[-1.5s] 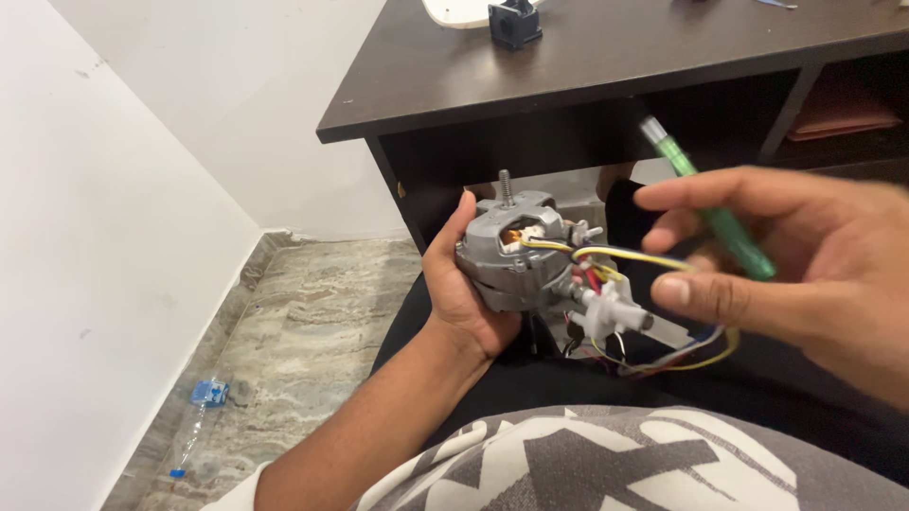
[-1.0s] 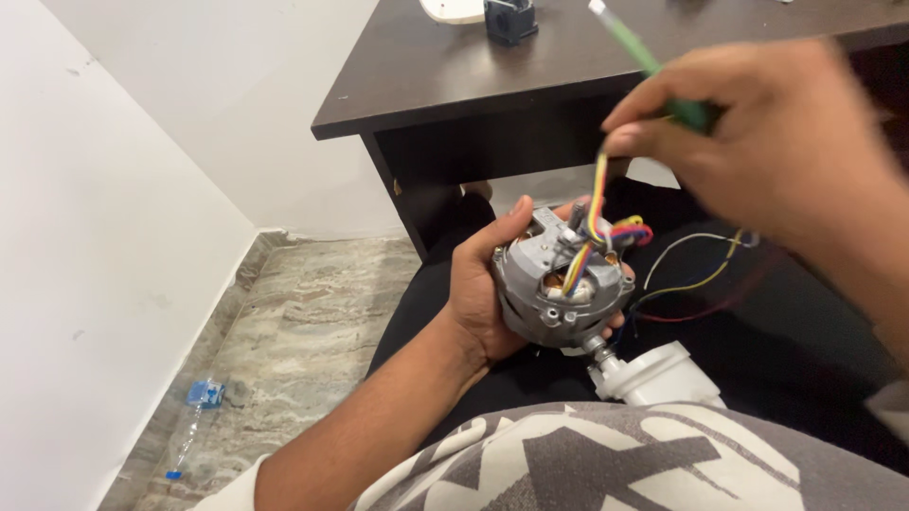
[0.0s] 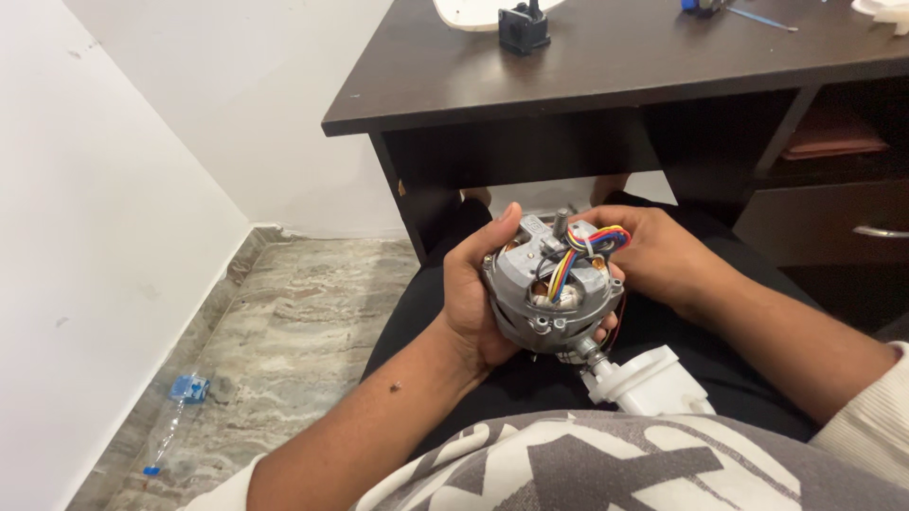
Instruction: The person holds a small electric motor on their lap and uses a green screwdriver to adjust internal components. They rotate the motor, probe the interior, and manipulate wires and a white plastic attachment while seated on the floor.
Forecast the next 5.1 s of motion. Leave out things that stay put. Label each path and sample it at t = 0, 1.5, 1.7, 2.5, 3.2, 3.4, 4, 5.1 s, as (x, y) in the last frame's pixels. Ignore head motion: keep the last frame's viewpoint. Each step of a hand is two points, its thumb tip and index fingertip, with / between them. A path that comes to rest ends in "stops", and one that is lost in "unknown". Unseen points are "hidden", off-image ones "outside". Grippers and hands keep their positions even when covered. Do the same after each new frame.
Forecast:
gray electric motor with wires and white plastic attachment: (552, 288) (512, 253) (512, 255) (523, 262) (527, 268) (526, 269) (543, 283) (541, 290)
long metal screw: hidden hidden hidden hidden hidden hidden (596, 235) (549, 295)
left hand: (511, 203)/(605, 258) (459, 193)/(542, 200) (458, 194)/(542, 206) (474, 197)/(557, 201) (476, 199)/(565, 212) (481, 199)/(569, 210) (513, 221)/(593, 240) (511, 219)/(589, 246)
right hand: (574, 252)/(560, 238) (660, 60)/(677, 25) (610, 151)/(621, 119) (598, 166)/(600, 144) (619, 170)/(614, 152) (625, 180)/(618, 160) (611, 220)/(604, 188) (577, 283)/(561, 253)

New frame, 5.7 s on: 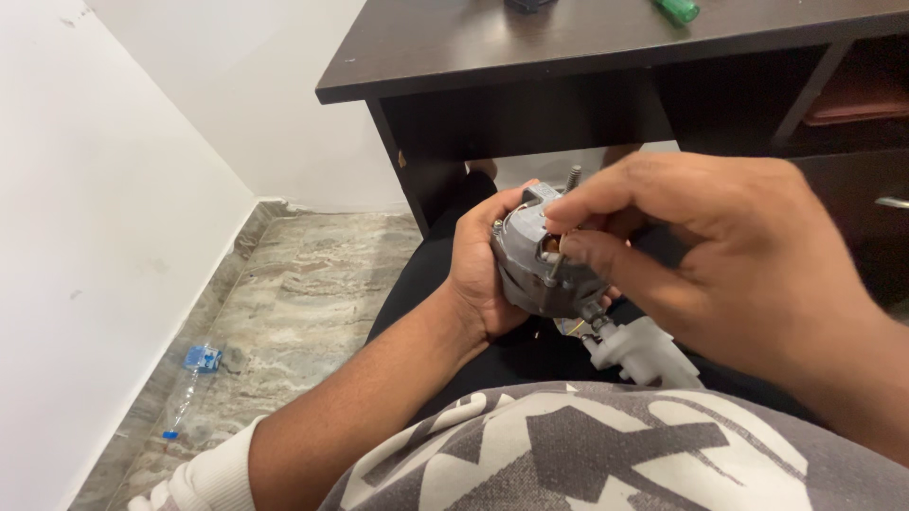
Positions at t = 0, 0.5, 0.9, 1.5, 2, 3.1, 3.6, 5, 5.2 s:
gray electric motor with wires and white plastic attachment: (550, 258) (542, 245) (522, 230) (531, 230) (531, 232) (541, 229) (538, 227) (527, 214) (530, 212)
long metal screw: (557, 264) (552, 232) (524, 198) (544, 186) (545, 192) (567, 194) (564, 187) (551, 179) (554, 177)
left hand: (523, 188)/(598, 208) (512, 183)/(560, 190) (491, 189)/(540, 183) (492, 194)/(545, 184) (493, 191)/(547, 185) (503, 179)/(560, 185) (504, 176)/(552, 185) (484, 159)/(546, 166) (488, 155)/(546, 162)
right hand: (580, 250)/(565, 214) (548, 219)/(551, 188) (512, 177)/(518, 162) (548, 173)/(539, 165) (546, 192)/(530, 175) (569, 170)/(564, 161) (569, 171)/(563, 168) (558, 266)/(547, 137) (555, 266)/(544, 133)

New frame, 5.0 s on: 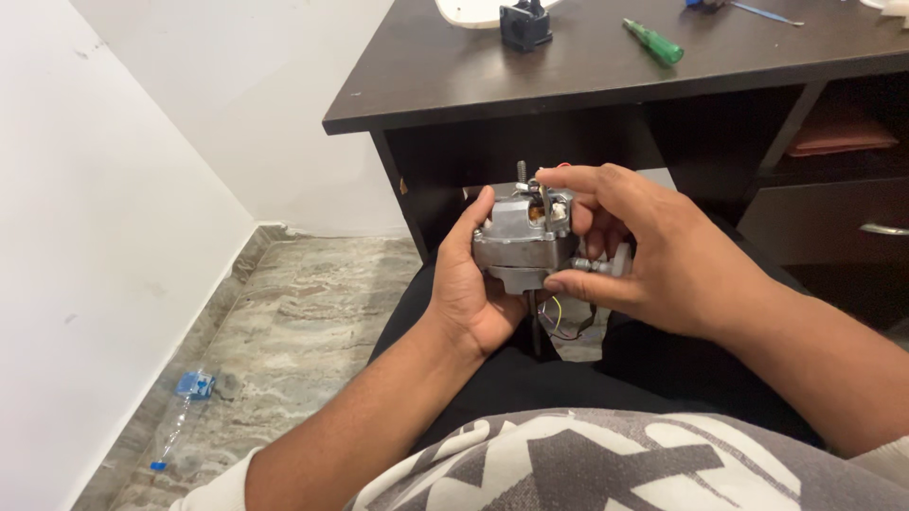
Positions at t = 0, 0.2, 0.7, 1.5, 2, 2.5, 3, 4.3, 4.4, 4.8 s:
gray electric motor with wires and white plastic attachment: (524, 243) (527, 241) (528, 243) (542, 244) (543, 259) (549, 267) (551, 273) (556, 276) stops
long metal screw: (547, 210) (550, 208) (552, 211) (575, 212) (581, 231) (585, 241) (580, 249) (584, 273) (581, 275) hidden
left hand: (483, 190)/(542, 196) (486, 187)/(542, 193) (489, 189)/(538, 201) (519, 201)/(550, 199) (557, 245)/(569, 214) (559, 253)/(575, 222) (563, 264)/(576, 226) (571, 266)/(576, 226) (572, 266)/(574, 226) (556, 232)/(568, 224)
right hand: (554, 293)/(542, 172) (551, 293)/(540, 168) (556, 292)/(540, 169) (539, 293)/(583, 236) (549, 303)/(573, 267) (619, 216)/(568, 242) (591, 217)/(566, 262) (587, 250)/(574, 287) (584, 256)/(570, 286) (579, 237)/(572, 277)

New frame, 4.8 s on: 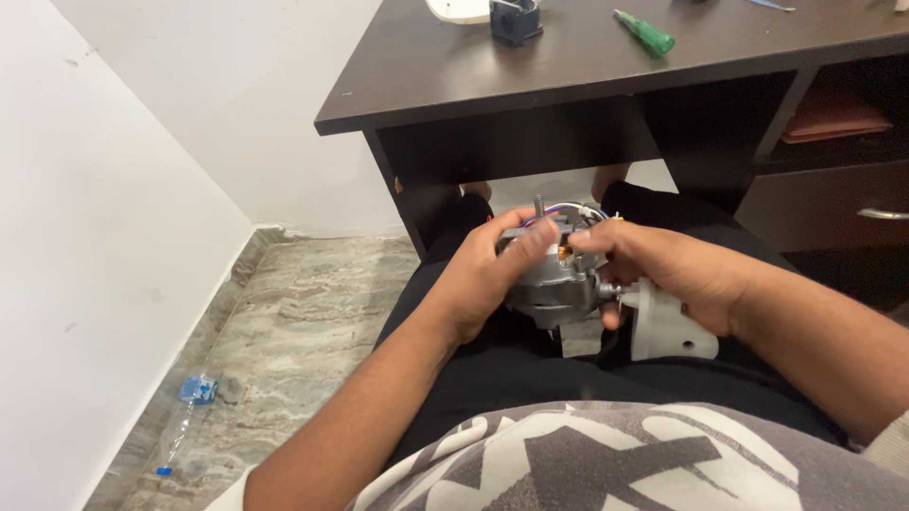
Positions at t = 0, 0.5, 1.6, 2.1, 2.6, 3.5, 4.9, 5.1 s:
gray electric motor with wires and white plastic attachment: (551, 275) (556, 270) (565, 220) (548, 233) (551, 246) (568, 265) (572, 275) (571, 274)
green screwdriver: (645, 33) (645, 33) (645, 33) (645, 33) outside (616, 211) (597, 206) (585, 209)
left hand: (546, 229)/(561, 221) (494, 192)/(495, 200) (523, 171)/(573, 205) (520, 200)/(554, 211) (533, 204)/(562, 224) (550, 206)/(585, 243) (551, 207)/(587, 233) (552, 208)/(575, 233)
right hand: (570, 233)/(566, 274) (581, 235)/(575, 272) (565, 232)/(563, 218) (751, 3)/(769, 30) (732, 1)/(750, 11) (657, 161)/(655, 136) (599, 176)/(606, 122) (604, 171)/(590, 117)

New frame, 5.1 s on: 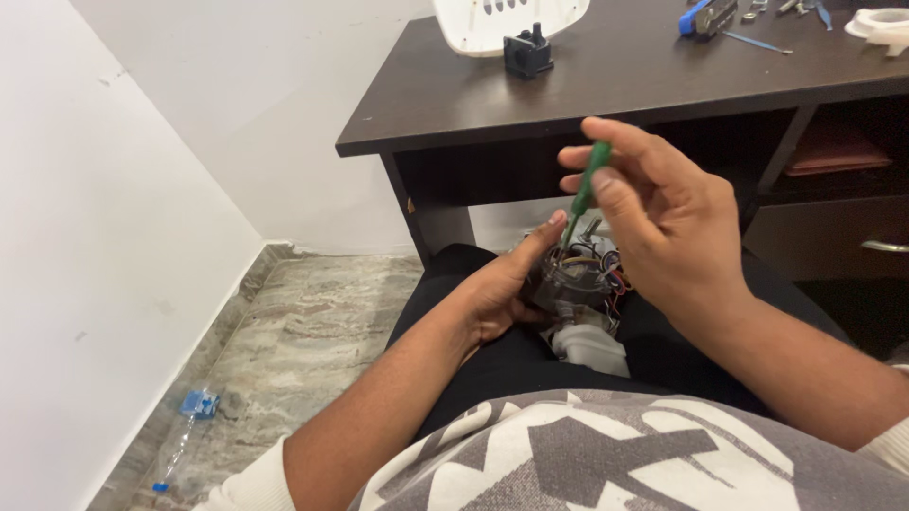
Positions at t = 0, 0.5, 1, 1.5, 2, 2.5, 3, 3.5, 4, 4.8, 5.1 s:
green screwdriver: (585, 192) (593, 192) (609, 197) (607, 197) (597, 198) (609, 198) (608, 198) (601, 204) (601, 205) (595, 200) (602, 208)
left hand: (554, 216)/(575, 243) (543, 205)/(590, 249) (545, 208)/(585, 249) (537, 205)/(589, 249) stops
right hand: (601, 181)/(589, 133) (610, 184)/(603, 141) (629, 178)/(616, 137) (635, 168)/(630, 103) (625, 185)/(612, 140) (629, 183)/(623, 137) (629, 181)/(628, 142) (618, 191)/(618, 147) (607, 194)/(615, 148) (624, 179)/(615, 154) (608, 178)/(648, 163)

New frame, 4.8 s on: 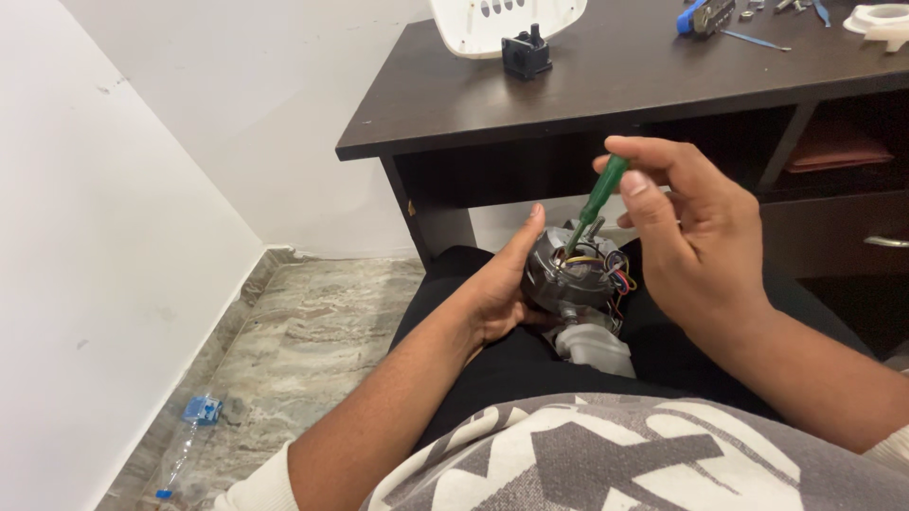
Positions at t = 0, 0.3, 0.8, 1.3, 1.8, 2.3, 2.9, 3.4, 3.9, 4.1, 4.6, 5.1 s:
green screwdriver: (596, 202) (604, 211) (604, 211) (602, 212) (597, 214) (611, 214) (612, 212) (612, 211) (610, 212) (605, 210) stops
right hand: (625, 180)/(616, 155) (610, 179)/(650, 164) (614, 182)/(650, 165) (613, 185)/(639, 162) (590, 205)/(602, 163) (590, 210)/(608, 166) (595, 207)/(623, 155) (599, 206)/(616, 158) (615, 196)/(631, 161) (626, 195)/(619, 162) (622, 193)/(617, 142) (596, 205)/(608, 146)

